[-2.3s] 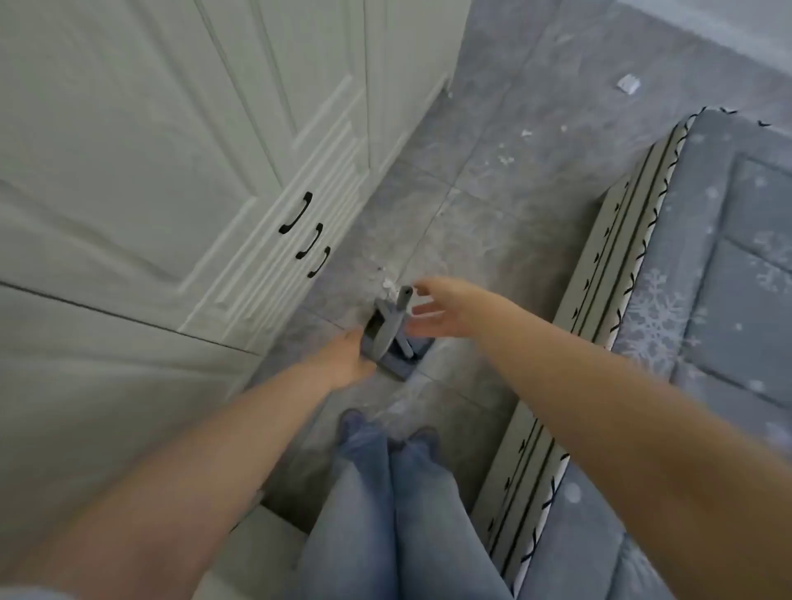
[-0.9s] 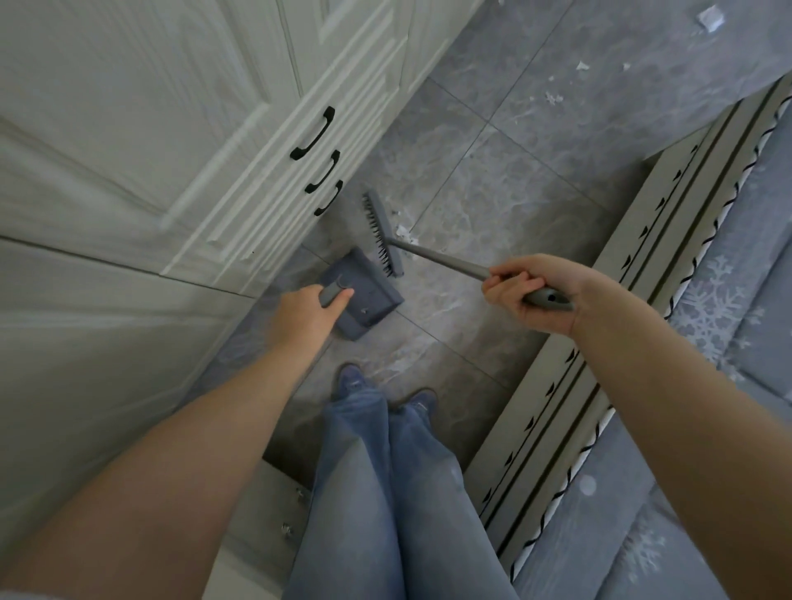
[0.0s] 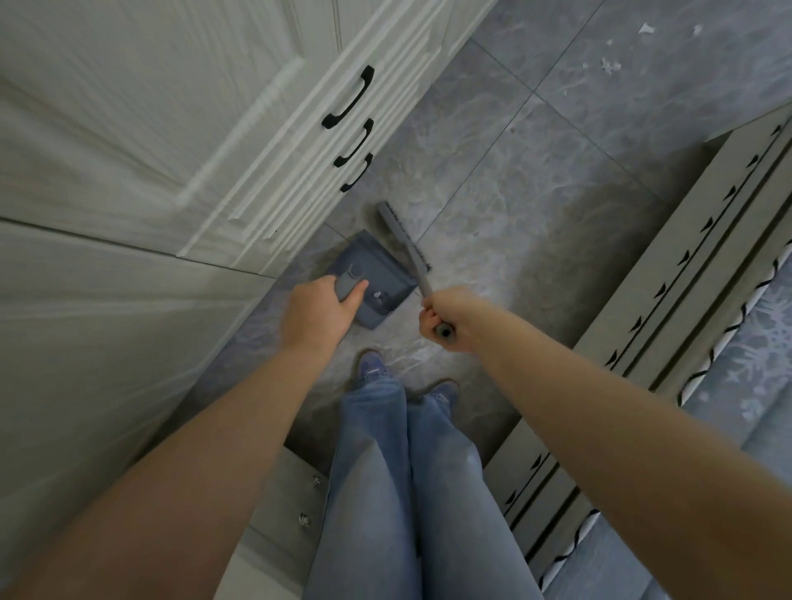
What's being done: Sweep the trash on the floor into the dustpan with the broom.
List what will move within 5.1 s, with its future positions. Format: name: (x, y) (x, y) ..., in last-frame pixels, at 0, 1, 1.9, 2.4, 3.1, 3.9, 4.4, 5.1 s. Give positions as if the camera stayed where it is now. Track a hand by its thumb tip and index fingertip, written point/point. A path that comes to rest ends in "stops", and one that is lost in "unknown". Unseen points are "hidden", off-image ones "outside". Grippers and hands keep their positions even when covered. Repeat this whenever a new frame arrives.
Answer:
gray broom: (417, 264) (443, 263) (414, 303) (408, 302) (433, 251) (593, 302) (593, 298) (650, 282)
gray long-handled dustpan: (369, 281) (345, 295) (341, 298) (335, 302) (362, 262) (484, 243) (574, 250) (626, 207)
left hand: (364, 279)/(340, 303) (331, 303)/(299, 325) (326, 301)/(297, 322) (319, 302)/(284, 323) (345, 257)/(317, 278) (479, 249)/(439, 250) (571, 248)/(529, 243) (633, 193)/(596, 177)
right hand: (425, 311)/(424, 305) (452, 306)/(446, 305) (465, 331)/(463, 341) (467, 324)/(471, 334) (436, 297)/(428, 296) (573, 346)/(570, 341) (542, 340)/(551, 334) (613, 327)/(605, 326)

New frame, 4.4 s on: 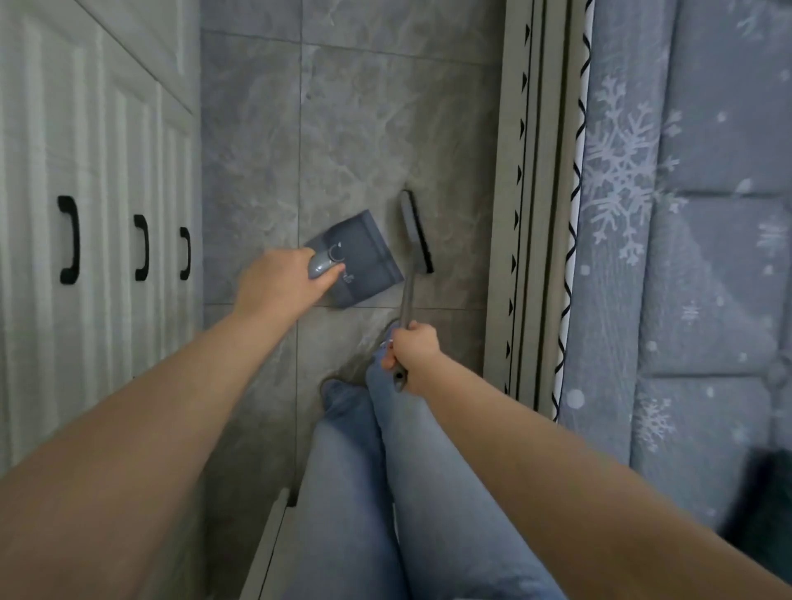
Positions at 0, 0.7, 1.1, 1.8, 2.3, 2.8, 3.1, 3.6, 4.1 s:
gray broom: (411, 278) (448, 234) (441, 204) (312, 72) outside (235, 3) outside outside outside
gray long-handled dustpan: (353, 260) (373, 185) (362, 124) (212, 25) outside outside outside outside outside
left hand: (344, 264)/(311, 280) (365, 172)/(329, 172) (362, 129)/(327, 128) (193, 7)/(160, 42) outside outside outside outside outside
right hand: (395, 342)/(394, 337) (436, 301)/(439, 295) (408, 243)/(404, 237) (308, 145)/(303, 134) (339, 2)/outside (251, 82)/(238, 71) outside outside outside

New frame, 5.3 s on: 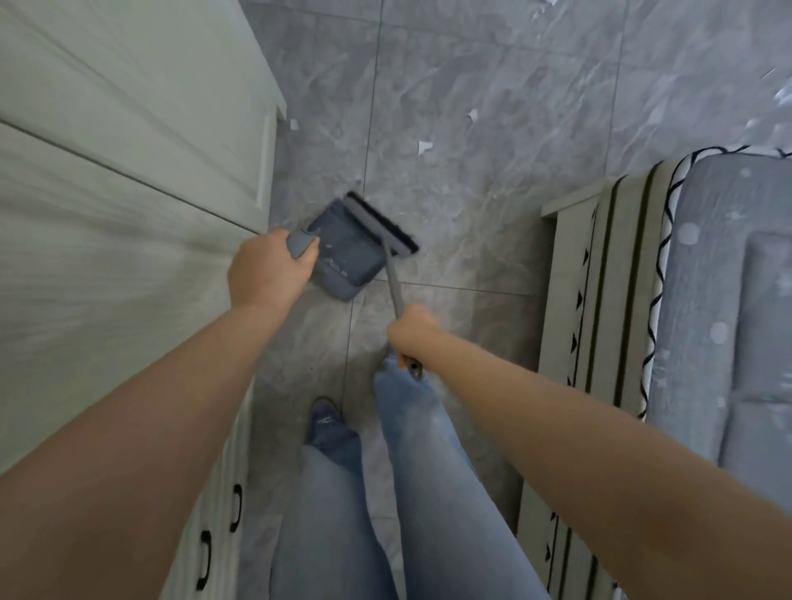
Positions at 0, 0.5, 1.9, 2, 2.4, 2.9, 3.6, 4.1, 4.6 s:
gray broom: (392, 272) (417, 223) (295, 89) (297, 83) (317, 111) (341, 96) (333, 165) (336, 192) (446, 137)
gray long-handled dustpan: (343, 251) (343, 226) (241, 151) (245, 151) (260, 140) (268, 161) (260, 179) (262, 191) (319, 129)
left hand: (315, 236)/(290, 252) (302, 212)/(283, 238) (212, 159)/(206, 189) (219, 161)/(213, 193) (238, 158)/(233, 191) (251, 180)/(247, 213) (232, 204)/(237, 236) (242, 231)/(243, 262) (298, 159)/(271, 180)
right hand: (399, 326)/(400, 331) (448, 278)/(441, 273) (333, 159)/(337, 165) (332, 141)/(339, 151) (359, 153)/(364, 166) (406, 125)/(407, 137) (419, 183)/(407, 192) (391, 225)/(391, 233) (473, 207)/(461, 197)

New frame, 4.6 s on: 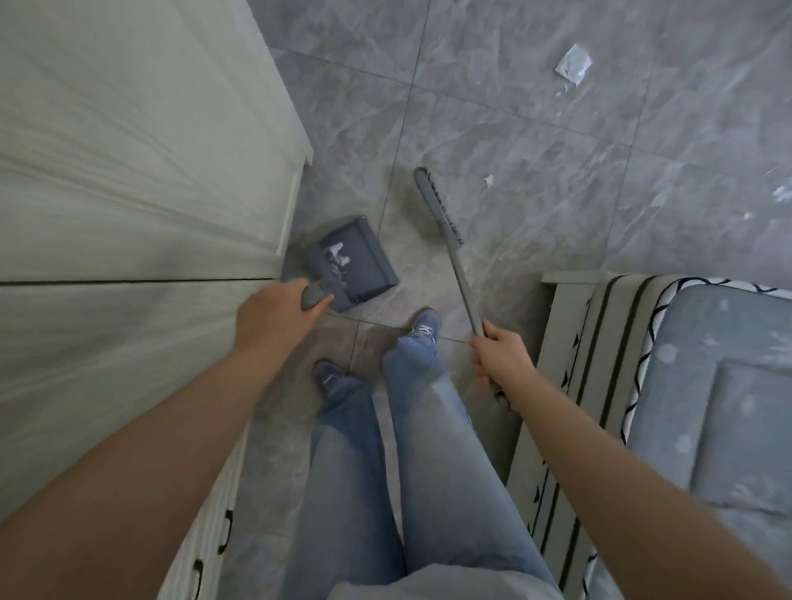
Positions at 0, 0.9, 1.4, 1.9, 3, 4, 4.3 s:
gray broom: (460, 272) (487, 251) (582, 171) (436, 134) (499, 201) (514, 231) (559, 272)
gray long-handled dustpan: (350, 265) (476, 213) (464, 141) (449, 93) (497, 138) (496, 165) (472, 178)
left hand: (330, 293)/(303, 304) (442, 219)/(407, 226) (431, 105)/(400, 109) (427, 71)/(399, 79) (479, 124)/(457, 115) (480, 153)/(452, 141) (443, 156)/(415, 150)
right hand: (476, 340)/(466, 325) (469, 340)/(469, 325) (567, 212)/(562, 210) (422, 192)/(416, 187) (458, 241)/(453, 240) (473, 277)/(467, 277) (530, 315)/(527, 303)

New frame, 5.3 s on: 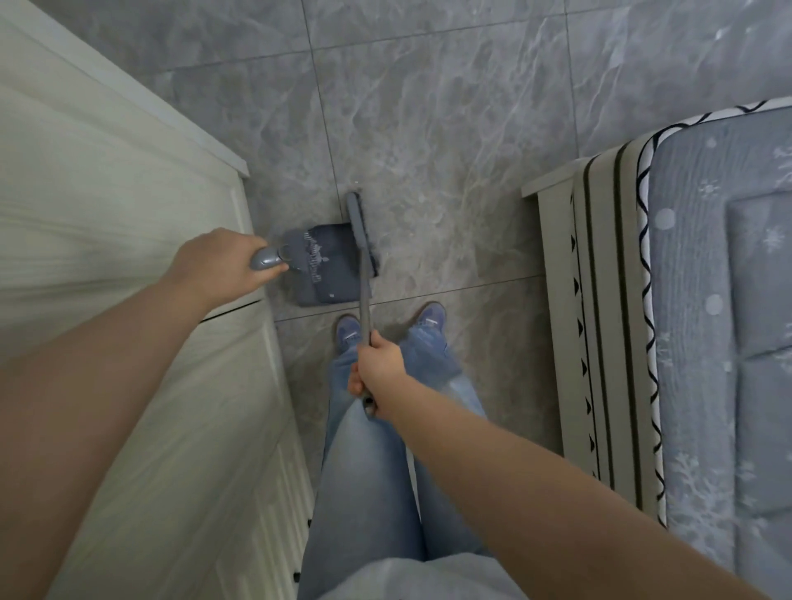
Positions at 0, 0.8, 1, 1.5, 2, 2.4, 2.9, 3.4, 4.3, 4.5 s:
gray broom: (365, 285) (366, 182) (313, 227) (362, 165) (416, 69) outside outside outside outside outside
gray long-handled dustpan: (324, 264) (272, 233) (268, 230) (291, 219) (300, 124) outside outside outside outside outside
left hand: (288, 267)/(257, 276) (243, 248)/(231, 270) (242, 239)/(229, 262) (239, 201)/(221, 227) (211, 91)/(194, 141) outside outside outside outside outside
right hand: (365, 346)/(362, 338) (381, 238)/(369, 234) (342, 271)/(329, 269) (396, 244)/(382, 233) (439, 151)/(447, 138) (388, 0)/outside outside outside outside outside

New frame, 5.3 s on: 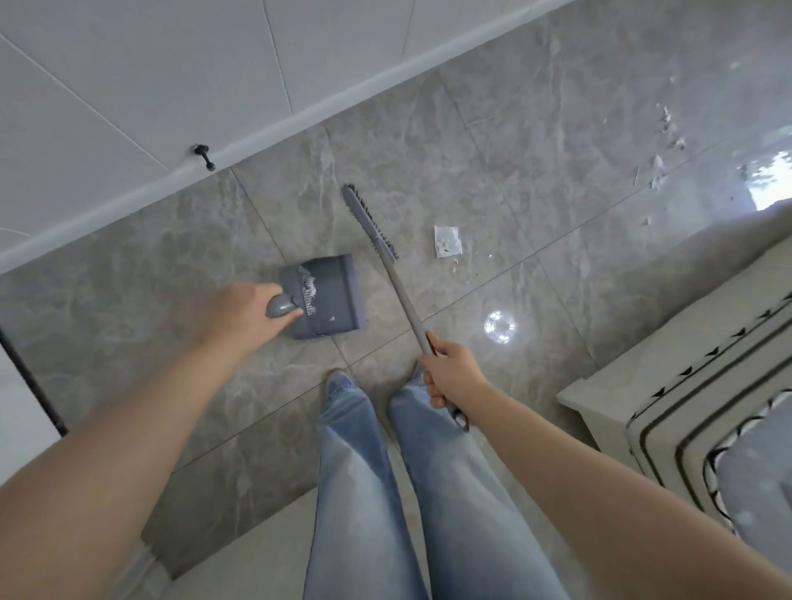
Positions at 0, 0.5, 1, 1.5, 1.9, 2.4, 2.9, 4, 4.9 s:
gray broom: (400, 288) (530, 254) (459, 310) (521, 272) (477, 312) (482, 313) (451, 324) (366, 313) (446, 238)
gray long-handled dustpan: (322, 297) (429, 274) (459, 272) (459, 276) (449, 284) (407, 306) (391, 317) (309, 317) (342, 234)
left hand: (296, 310)/(270, 315) (422, 278)/(396, 285) (433, 274)/(411, 284) (432, 276)/(408, 286) (426, 280)/(402, 289) (381, 311)/(356, 320) (359, 336)/(333, 346) (281, 328)/(255, 339) (315, 249)/(290, 257)
right hand: (426, 360)/(426, 333) (534, 300)/(527, 287) (474, 372)/(463, 354) (536, 331)/(523, 321) (501, 378)/(489, 364) (485, 368)/(477, 361) (466, 400)/(465, 379) (379, 368)/(372, 360) (440, 280)/(435, 282)

